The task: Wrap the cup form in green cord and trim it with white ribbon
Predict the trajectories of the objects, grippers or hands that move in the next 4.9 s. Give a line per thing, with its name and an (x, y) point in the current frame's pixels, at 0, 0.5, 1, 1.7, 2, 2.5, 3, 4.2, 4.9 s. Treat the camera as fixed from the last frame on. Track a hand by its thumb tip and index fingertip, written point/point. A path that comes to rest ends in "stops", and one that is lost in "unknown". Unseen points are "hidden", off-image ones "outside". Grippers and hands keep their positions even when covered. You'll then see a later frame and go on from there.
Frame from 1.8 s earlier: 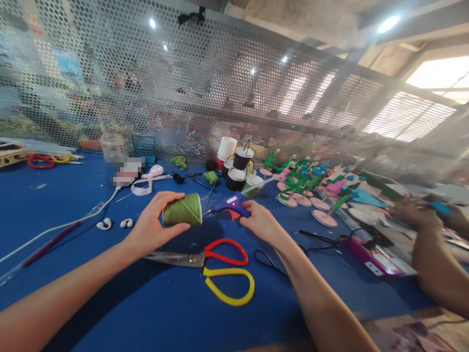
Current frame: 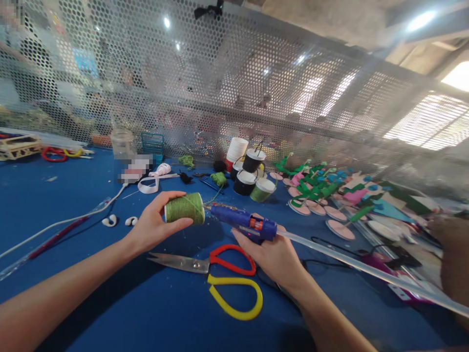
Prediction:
left hand: (192, 217)/(185, 196) (191, 221)/(188, 197) (189, 223)/(192, 201) (189, 223)/(192, 200) (188, 223)/(193, 203) (188, 224)/(195, 208) (188, 224)/(194, 207) (189, 219)/(186, 195) (190, 216)/(183, 194)

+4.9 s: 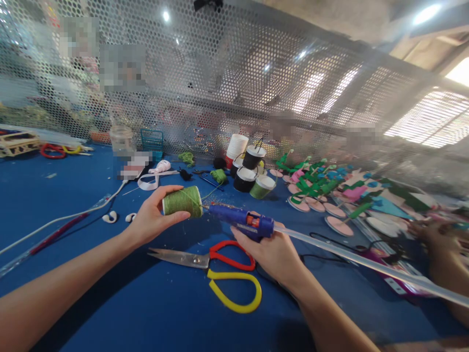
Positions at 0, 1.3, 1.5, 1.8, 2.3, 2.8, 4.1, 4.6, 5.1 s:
paper cup wrapped in green cord: (182, 202) (181, 201) (178, 197) (177, 196) (195, 220) (195, 219) (196, 232) stops
blue hot glue gun: (244, 221) (249, 207) (247, 202) (233, 210) (224, 212) stops
green cord: (219, 178) (219, 178) (219, 178) (219, 178) (219, 178) (213, 196) (223, 201) stops
left hand: (189, 212)/(183, 190) (189, 206)/(182, 189) (186, 203)/(177, 185) (185, 202)/(175, 183) (198, 235)/(201, 201) (197, 232)/(198, 195) (200, 236)/(200, 213) (202, 229)/(199, 217) (203, 233)/(199, 219)
right hand: (237, 227)/(232, 235) (239, 219)/(244, 225) (242, 209)/(247, 214) (233, 214)/(242, 222) (202, 219)/(209, 212) (214, 207)/(215, 210) (221, 208)/(211, 203) (223, 207)/(219, 207) (220, 204)/(219, 205)

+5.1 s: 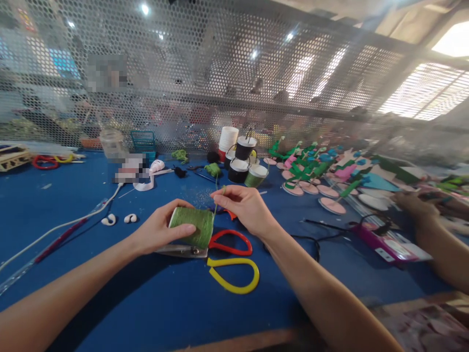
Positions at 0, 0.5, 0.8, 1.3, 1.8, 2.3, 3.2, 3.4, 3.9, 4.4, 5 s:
paper cup wrapped in green cord: (192, 227) (192, 227) (193, 226) (194, 225) (196, 222) (198, 224) (193, 222) (192, 219) (190, 217) (187, 212) (189, 221)
left hand: (198, 226)/(194, 214) (196, 234)/(194, 211) (196, 236)/(195, 210) (196, 240)/(196, 209) (195, 239)/(197, 212) (194, 238)/(201, 217) (199, 234)/(197, 206) (198, 231)/(195, 204) (197, 229)/(195, 202) (193, 226)/(189, 194) (199, 221)/(194, 202)
right hand: (212, 197)/(212, 199) (210, 198)/(217, 206) (209, 200)/(215, 207) (210, 200)/(214, 206) (213, 200)/(214, 202) (211, 201)/(215, 203) (204, 210)/(207, 200) (215, 192)/(213, 202) (205, 218)/(211, 219) (203, 222)/(209, 228) (207, 204)/(207, 221)

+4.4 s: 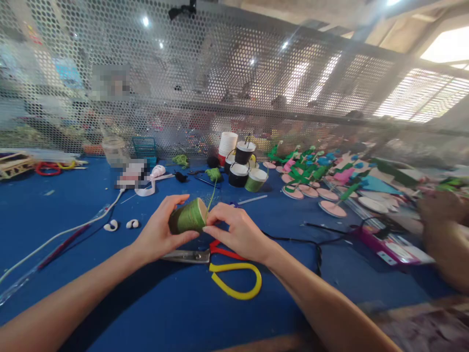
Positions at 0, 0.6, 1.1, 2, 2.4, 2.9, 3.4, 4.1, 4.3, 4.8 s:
paper cup wrapped in green cord: (189, 217) (191, 227) (193, 229) (193, 230) (193, 224) (190, 217) (183, 219) (172, 197) (167, 193) (161, 188)
scissors with red and yellow handles: (210, 259) (210, 259) (210, 259) (210, 259) (210, 259) (210, 259) (210, 259) (208, 259) (209, 263) (232, 232)
green cord: (211, 199) (214, 201) (215, 201) (210, 199) (211, 197) (206, 192) (212, 177) stops
left hand: (195, 231)/(191, 199) (201, 226)/(195, 207) (203, 223)/(198, 211) (194, 215)/(203, 220) (193, 212)/(204, 216) (200, 229)/(194, 202) (191, 216)/(189, 196) (182, 210)/(168, 174) (165, 201)/(171, 174) (167, 197)/(160, 163)
right hand: (205, 227)/(211, 233) (209, 209)/(209, 226) (207, 207)/(210, 228) (204, 213)/(210, 225) (208, 208)/(208, 219) (203, 218)/(205, 220) (209, 205)/(205, 205) (232, 273)/(208, 246) (234, 279)/(207, 245) (231, 242)/(216, 229)

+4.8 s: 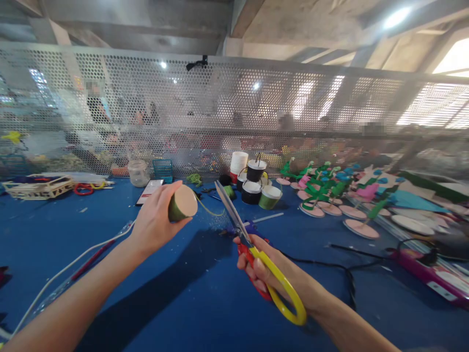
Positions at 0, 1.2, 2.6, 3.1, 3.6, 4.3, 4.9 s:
paper cup wrapped in green cord: (182, 204) (199, 225) (194, 237) (211, 268) (199, 239) (206, 200) (212, 209)
scissors with red and yellow handles: (251, 248) (238, 247) (228, 265) (228, 265) (228, 265) (224, 261) (233, 290)
left hand: (187, 213)/(182, 182) (210, 244)/(195, 203) (184, 218)/(205, 217) (207, 252)/(224, 272) (197, 225)/(207, 232) (215, 205)/(204, 191) (211, 227)/(203, 215)
right hand: (250, 259)/(234, 246) (236, 258)/(222, 245) (224, 246)/(218, 233) (218, 259)/(229, 271) (223, 245)/(224, 234) (241, 282)/(222, 254) (260, 316)/(227, 279)

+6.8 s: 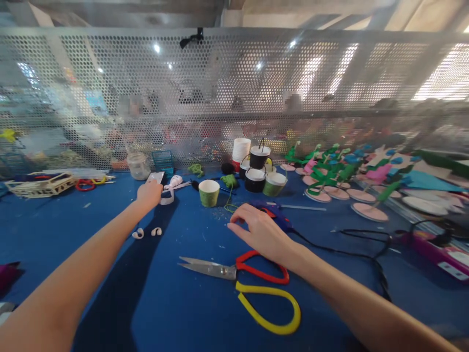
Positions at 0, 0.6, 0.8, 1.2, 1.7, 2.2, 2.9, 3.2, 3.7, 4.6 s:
paper cup wrapped in green cord: (209, 193) (209, 193) (209, 193) (209, 193) (209, 193) (209, 193) (209, 193) (208, 192) (220, 211) (225, 210)
white ribbon: (168, 196) (168, 196) (168, 196) (165, 198) (159, 153) (222, 230) (212, 201) (205, 193) (217, 199) (222, 203)
left hand: (160, 191)/(162, 192) (168, 188)/(167, 183) (158, 180)/(159, 179) (165, 192)/(164, 187) (153, 166)/(152, 168) (208, 216)/(212, 215) (204, 201)/(201, 204) (199, 194)/(199, 192) (211, 206)/(209, 205) (213, 203)/(208, 207)
right hand: (231, 223)/(232, 228) (231, 231)/(233, 237) (234, 234)/(236, 239) (232, 234)/(245, 248) (232, 236)/(239, 248) (227, 233)/(226, 227) (218, 202)/(218, 206) (210, 195)/(213, 198) (227, 199)/(228, 202) (233, 205)/(235, 207)

